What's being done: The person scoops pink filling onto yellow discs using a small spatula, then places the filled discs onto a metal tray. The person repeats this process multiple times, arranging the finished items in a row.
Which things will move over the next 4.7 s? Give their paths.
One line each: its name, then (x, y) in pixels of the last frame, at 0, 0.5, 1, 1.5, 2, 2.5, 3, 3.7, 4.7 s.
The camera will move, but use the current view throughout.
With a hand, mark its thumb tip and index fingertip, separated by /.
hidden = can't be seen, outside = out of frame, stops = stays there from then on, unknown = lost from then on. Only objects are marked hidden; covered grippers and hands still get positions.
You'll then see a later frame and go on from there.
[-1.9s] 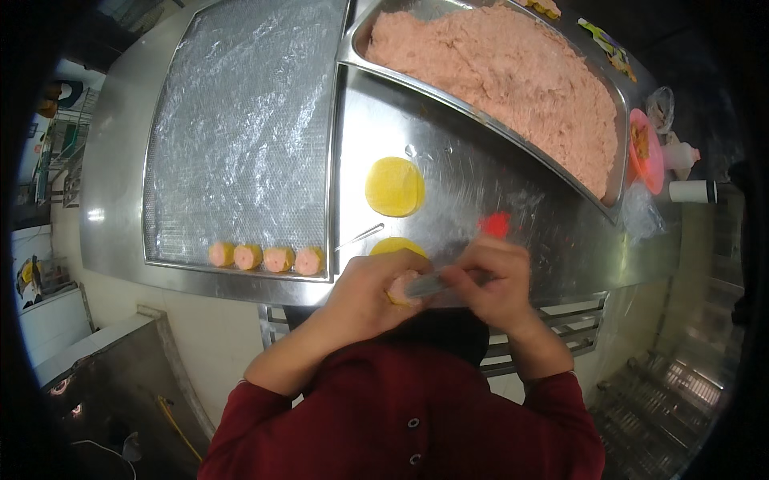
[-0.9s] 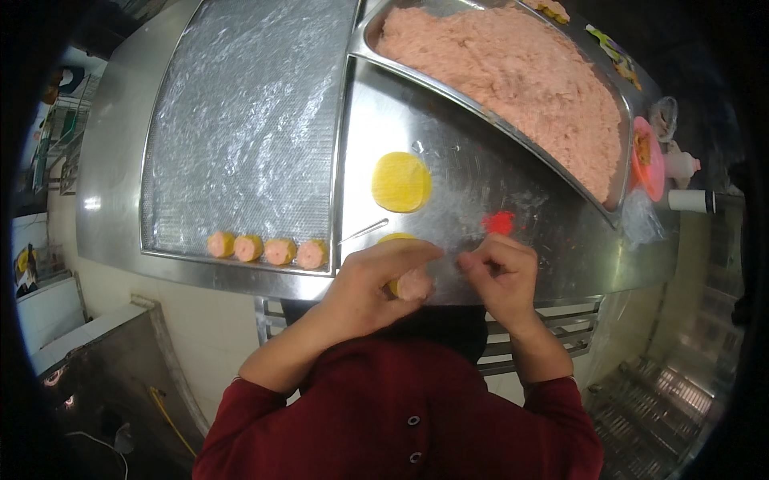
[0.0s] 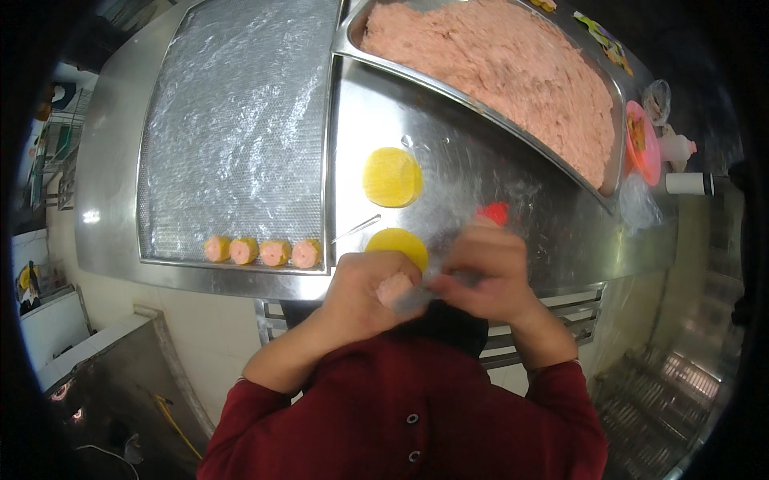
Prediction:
small metal spatula: (421, 294) (420, 269) (484, 226) (493, 215) (440, 277) (422, 275) (491, 229) (497, 225) (500, 220)
yellow dumpling with pink filling: (395, 290) (389, 285) (396, 273) (390, 280) (411, 279) (408, 287) (304, 207) (280, 196) (279, 198)
left hand: (420, 295)/(407, 289) (418, 287)/(408, 277) (415, 283)/(415, 253) (419, 287)/(405, 272) (436, 289)/(425, 273) (431, 293)/(419, 271) (311, 232)/(318, 191) (281, 214)/(285, 196) (279, 212)/(282, 186)
right hand: (430, 278)/(449, 272) (426, 262)/(451, 259) (497, 233)/(501, 228) (509, 232)/(511, 221) (456, 278)/(451, 262) (454, 267)/(445, 253) (504, 241)/(504, 227) (511, 239)/(512, 226) (513, 235)/(514, 222)

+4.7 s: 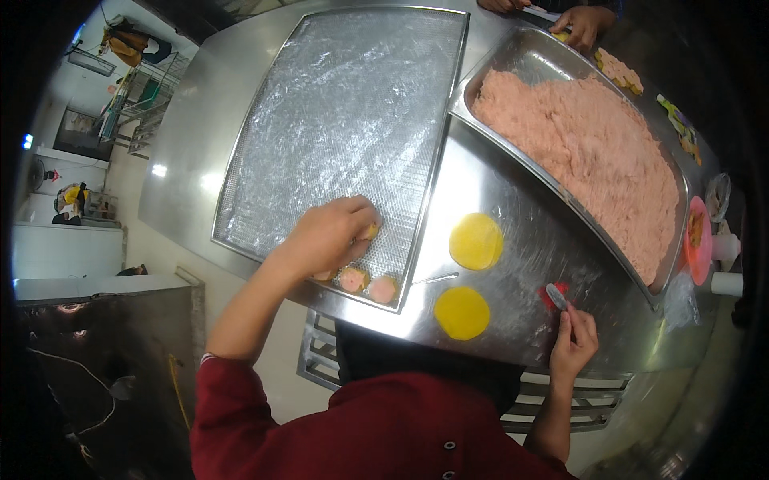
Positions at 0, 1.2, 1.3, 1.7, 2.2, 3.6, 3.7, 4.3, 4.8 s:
small metal spatula: (556, 298) (569, 287) (568, 287) (570, 288) (463, 311) (540, 277) (547, 277) (609, 173) (606, 212)
yellow dumpling with pink filling: (369, 230) (286, 244) (285, 246) (286, 252) (275, 250) stops
left hand: (365, 242)/(374, 220) (288, 254)/(283, 243) (288, 251)/(286, 237) (286, 262)/(290, 244) (401, 353)/(374, 218) (454, 312)/(455, 306) (451, 283)/(453, 281) (445, 281)/(458, 274) (451, 290)/(466, 275)
right hand: (564, 315)/(568, 302) (575, 306)/(579, 295) (575, 306)/(578, 295) (575, 307)/(578, 296) (486, 323)/(480, 311) (550, 302)/(551, 290) (558, 302)/(559, 290) (627, 197)/(622, 179) (621, 225)/(614, 214)

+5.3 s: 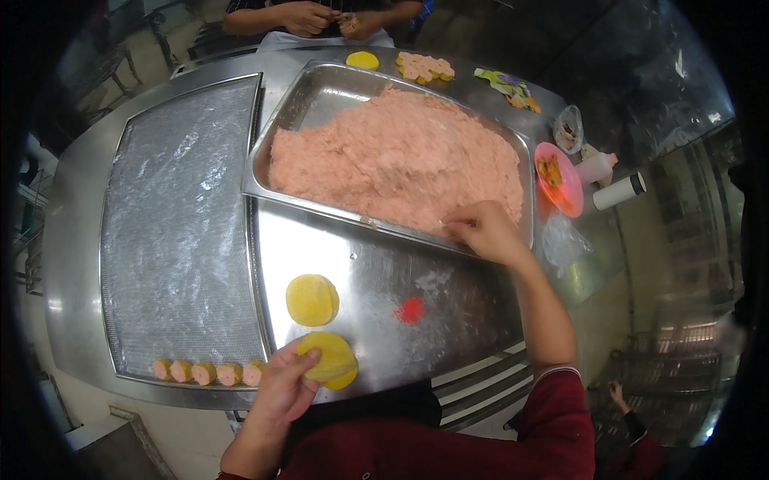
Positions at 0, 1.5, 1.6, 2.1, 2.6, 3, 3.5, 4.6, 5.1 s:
small metal spatula: (442, 226) (338, 340) (345, 339) (341, 364) (369, 355) (392, 337) (361, 353) (403, 211) (397, 220)
yellow dumpling wrapper: (324, 356) (312, 341) (323, 344) (320, 369) (333, 373) (349, 358) (351, 369) (323, 384) (317, 379)
left hand: (311, 353)/(325, 334) (299, 364)/(310, 311) (314, 376)/(313, 312) (343, 372)/(333, 353) (353, 379)/(344, 360) (360, 371)/(347, 344) (360, 375)/(348, 353) (351, 385)/(337, 377) (348, 380)/(330, 379)
right hand: (456, 230)/(445, 225) (372, 351)/(349, 340) (379, 348)/(357, 337) (383, 365)/(346, 362) (381, 353)/(393, 354) (390, 333)/(403, 334) (368, 347)/(384, 346) (427, 230)/(423, 220) (421, 224)/(422, 221)

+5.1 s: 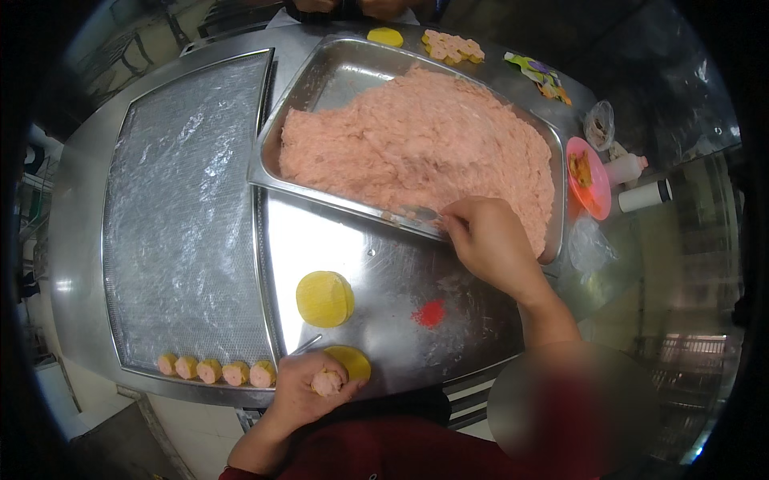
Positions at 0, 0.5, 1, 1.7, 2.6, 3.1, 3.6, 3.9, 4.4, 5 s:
small metal spatula: (422, 215) (423, 214) (368, 328) (398, 370) (346, 394) (378, 387) (353, 393) (350, 387) (394, 366) (377, 386)
yellow dumpling wrapper: (327, 382) (325, 378) (336, 369) (346, 395) (345, 397) (340, 393) (349, 400) (351, 396) (351, 387) (348, 403)
left hand: (359, 384)/(341, 382) (358, 380)/(340, 378) (369, 375)/(353, 368) (369, 397)/(358, 377) (363, 395)/(352, 383) (362, 400)/(356, 385) (365, 399)/(353, 390) (366, 393)/(352, 385) (369, 397)/(363, 370) (375, 401)/(362, 390)
right hand: (447, 222)/(449, 218) (445, 216)/(446, 213) (392, 329)/(383, 323) (405, 371)/(405, 363) (362, 379)/(382, 377) (384, 384)/(395, 377) (367, 380)/(386, 377) (369, 373)/(382, 372) (397, 364)/(407, 363) (381, 377)/(395, 375)

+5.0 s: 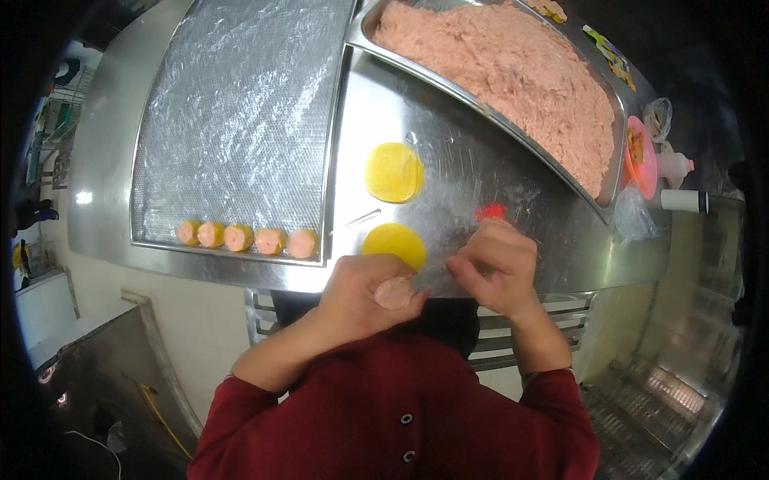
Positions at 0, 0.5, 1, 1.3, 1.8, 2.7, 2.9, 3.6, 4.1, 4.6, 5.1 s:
small metal spatula: (433, 275) (437, 254) (477, 216) (464, 239) (423, 259) (465, 192) (466, 189) (465, 195) (465, 193) (470, 191) (479, 185)
yellow dumpling wrapper: (394, 292) (398, 275) (382, 275) (394, 270) (389, 277) (281, 153) (290, 163) (268, 185) (269, 189) (219, 184) (178, 226)
left hand: (424, 295)/(414, 279) (419, 283)/(414, 254) (411, 282)/(396, 268) (419, 279)/(403, 266) (413, 286)/(401, 268) (290, 175)/(287, 150) (295, 177)/(290, 161) (275, 195)/(272, 173) (271, 203)/(271, 180) (216, 197)/(216, 177) (183, 235)/(176, 220)
right hand: (439, 266)/(455, 265) (456, 246)/(463, 247) (491, 230)/(493, 216) (467, 253)/(464, 237) (442, 265)/(437, 247) (476, 206)/(476, 195) (477, 203)/(479, 195) (477, 208)/(478, 194) (475, 208)/(478, 193) (480, 207)/(483, 191) (490, 202)/(489, 187)

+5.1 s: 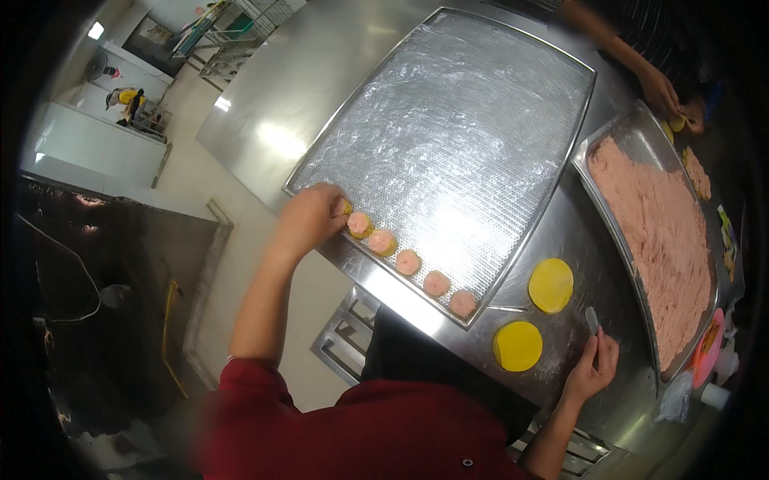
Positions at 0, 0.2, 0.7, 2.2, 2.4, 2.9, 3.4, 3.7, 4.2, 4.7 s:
small metal spatula: (592, 322) (598, 321) (596, 322) (646, 311) (659, 258) (648, 266) (644, 261) (646, 277) (643, 295) (587, 338)
yellow dumpling wrapper: (518, 346) (518, 346) (518, 346) (523, 316) (518, 335) (508, 342) (519, 343) (519, 345) (523, 348) (572, 335)
left hand: (341, 217)/(341, 200) (342, 215)/(342, 202) (336, 211)/(337, 188) (517, 292)/(525, 290) (518, 320)/(532, 310) (509, 324)/(520, 322) (524, 337)/(535, 327) (524, 342)/(536, 340) (530, 334)/(543, 332) (567, 313)/(585, 305)
right hand: (592, 339)/(598, 327) (597, 338)/(602, 327) (595, 339)/(600, 328) (645, 333)/(651, 323) (665, 286)/(668, 270) (658, 280)/(656, 267) (652, 283)/(651, 269) (652, 291)/(648, 278) (648, 302)/(646, 292) (584, 361)/(599, 339)

